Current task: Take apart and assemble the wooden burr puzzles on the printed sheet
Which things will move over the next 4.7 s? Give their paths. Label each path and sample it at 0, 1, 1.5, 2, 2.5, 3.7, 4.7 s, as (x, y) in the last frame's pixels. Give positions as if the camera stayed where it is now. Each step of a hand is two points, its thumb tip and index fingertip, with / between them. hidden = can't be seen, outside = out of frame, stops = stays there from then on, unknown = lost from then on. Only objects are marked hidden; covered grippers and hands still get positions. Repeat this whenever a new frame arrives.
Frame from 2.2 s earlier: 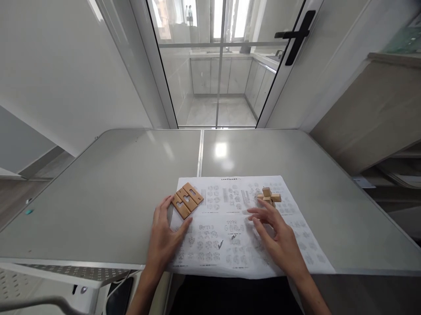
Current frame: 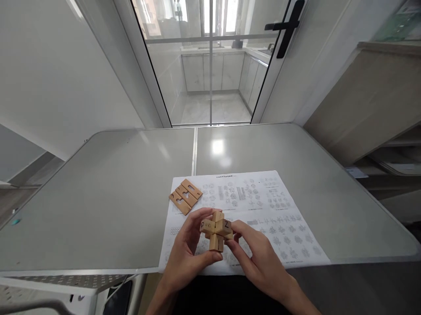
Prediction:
pale notched wooden bar: (217, 238) (232, 254) (227, 241) (210, 226) (210, 233) (233, 225) (184, 228)
pale notched wooden bar: (207, 227) (224, 233) (219, 222) (211, 218) (211, 223) (246, 222) (188, 223)
pale notched wooden bar: (226, 229) (237, 242) (236, 231) (243, 223) (246, 221) (255, 216) (195, 218)
left hand: (224, 254)/(212, 212) (236, 268)/(219, 218) (231, 252)/(214, 212) (208, 231)/(200, 205) (210, 242)/(200, 209) (235, 236)/(229, 209) (201, 225)/(187, 208)
right hand: (229, 241)/(221, 236) (235, 243)/(229, 237) (232, 238)/(222, 221) (238, 228)/(241, 235) (242, 227)/(241, 219) (260, 223)/(259, 220) (258, 228)/(250, 224)

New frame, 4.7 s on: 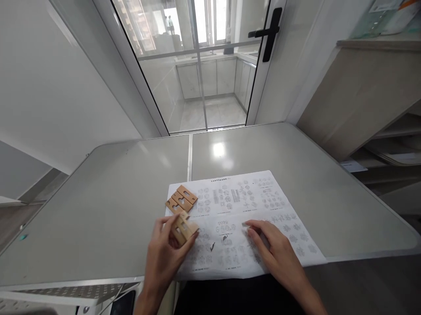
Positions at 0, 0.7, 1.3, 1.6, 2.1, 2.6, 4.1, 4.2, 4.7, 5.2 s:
pale notched wooden bar: (178, 234) (155, 233) (151, 234) stops
pale notched wooden bar: (184, 229) (164, 225) (159, 227) stops
pale notched wooden bar: (189, 224) (169, 218) (166, 220) stops
left hand: (195, 230)/(182, 214) (178, 226)/(165, 212) (153, 214)/(149, 215) (157, 217)/(155, 216) (157, 216)/(156, 216) (160, 216)/(157, 216) (158, 216)/(156, 215) (157, 215)/(154, 215) (194, 210)/(184, 192) (198, 209)/(191, 193)

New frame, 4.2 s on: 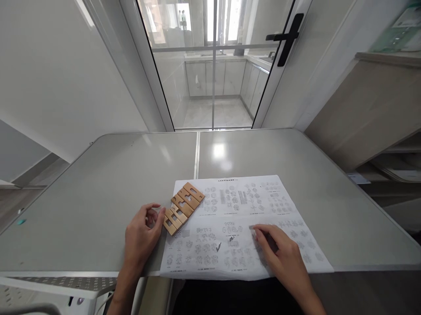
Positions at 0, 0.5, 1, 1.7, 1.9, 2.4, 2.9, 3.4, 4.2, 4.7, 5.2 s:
flat brown slotted puzzle piece: (195, 192) (195, 192) (197, 191) (199, 194) (212, 199) (241, 210) (241, 209) (241, 205) (242, 203) (245, 203) (239, 203)
flat brown notched puzzle piece: (189, 199) (193, 202) (192, 199) (194, 200) (207, 205) (236, 220) stops
flat brown puzzle piece marked 3: (183, 207) hidden hidden (183, 204) (196, 205) (225, 221) (222, 223) (216, 212) (223, 210) (226, 213) (226, 211)
left hand: (164, 209)/(160, 208) (200, 207)/(191, 188) (204, 207)/(197, 190) (210, 212)/(203, 193) (223, 219)/(217, 197) (240, 236)/(236, 202) (231, 240)/(227, 204) (216, 220)/(218, 200) (217, 218)/(215, 226) (217, 218)/(221, 227) (219, 216)/(222, 230)
right hand: (259, 232)/(252, 232) (258, 233)/(252, 232) (258, 233)/(252, 232) (258, 233)/(252, 232) (258, 233)/(253, 231) (258, 233)/(252, 230) (244, 216)/(241, 208) (242, 210)/(243, 208) (244, 210)/(240, 210) (246, 212)/(241, 205) (244, 216)/(238, 199)

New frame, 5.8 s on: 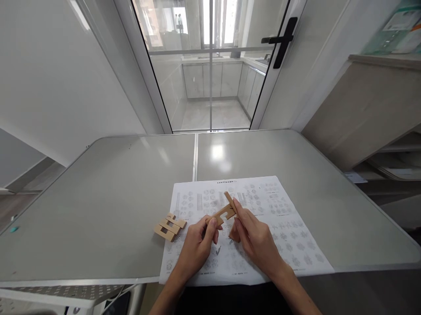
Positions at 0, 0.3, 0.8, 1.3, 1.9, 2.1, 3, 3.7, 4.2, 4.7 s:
flat brown slotted puzzle piece: (232, 205) (230, 203) (215, 213) (218, 217) (213, 214) (213, 214) (219, 226) (231, 229) (243, 220) (275, 191)
flat brown notched puzzle piece: (234, 234) (234, 234) (234, 234) (234, 234) (239, 226) (237, 227) (235, 233) (235, 233) (247, 224) (276, 192)
flat brown puzzle piece marked 3: (224, 214) (222, 212) (225, 211) (224, 211) (217, 205) (217, 206) (225, 216) (232, 218) (243, 215) (274, 186)
left hand: (217, 218)/(221, 233) (214, 216)/(219, 231) (214, 216)/(213, 237) (213, 215)/(212, 234) (209, 213)/(206, 236) (208, 214)/(206, 236) (224, 231)/(222, 244) (233, 243)/(240, 245) (233, 242)/(233, 256) (236, 248)/(235, 255)
right hand: (239, 221)/(234, 198) (239, 224)/(235, 199) (227, 232)/(219, 209) (226, 229)/(220, 220) (235, 237)/(242, 208) (233, 237)/(240, 210) (232, 238)/(234, 216) (232, 239)/(234, 217) (246, 226)/(246, 211) (268, 196)/(279, 184)

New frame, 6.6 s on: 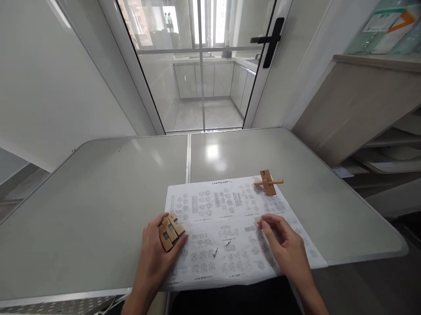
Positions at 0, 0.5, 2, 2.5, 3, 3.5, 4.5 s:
pale notched wooden bar: (164, 238) (165, 236) (217, 237) (215, 233) (203, 222) (211, 226) (217, 244)
pale notched wooden bar: (170, 230) (171, 231) (228, 235) (229, 233) stops
pale notched wooden bar: (176, 224) (177, 224) (232, 233) (233, 233) (233, 230) (236, 240) (223, 236)
left hand: (183, 233)/(168, 214) (181, 236)/(166, 218) (232, 247)/(229, 221) (217, 249)/(217, 217) (208, 232)/(203, 207) (216, 240)/(208, 210) (222, 260)/(210, 220)
right hand: (263, 223)/(261, 220) (263, 223)/(261, 221) (240, 249)/(230, 220) (235, 247)/(229, 221) (227, 243)/(233, 216) (239, 224)/(233, 238) (229, 237)/(221, 232)

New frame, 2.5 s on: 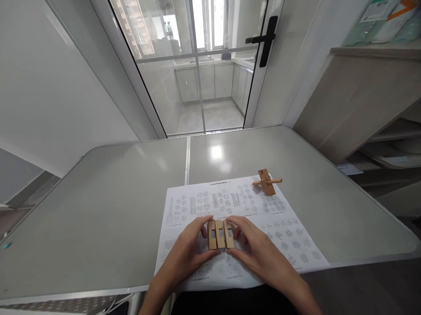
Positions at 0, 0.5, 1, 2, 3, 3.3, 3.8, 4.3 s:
pale notched wooden bar: (212, 234) (200, 224) (206, 227) (213, 246) (211, 246) (210, 245) (213, 247) (202, 232)
pale notched wooden bar: (229, 234) (228, 231) (230, 241) (217, 237) (208, 240) (208, 238) (211, 234) (201, 223)
left hand: (214, 250)/(214, 219) (204, 234)/(199, 209) (211, 241)/(203, 211) (217, 261)/(205, 221) (217, 260)/(206, 223) (214, 257)/(204, 222) (215, 264)/(205, 223) (204, 243)/(193, 214)
right hand: (231, 248)/(224, 222) (221, 244)/(228, 217) (232, 225)/(228, 239) (222, 238)/(215, 233) (219, 240)/(213, 239) (219, 237)/(215, 235) (220, 234)/(216, 231) (222, 242)/(224, 217)

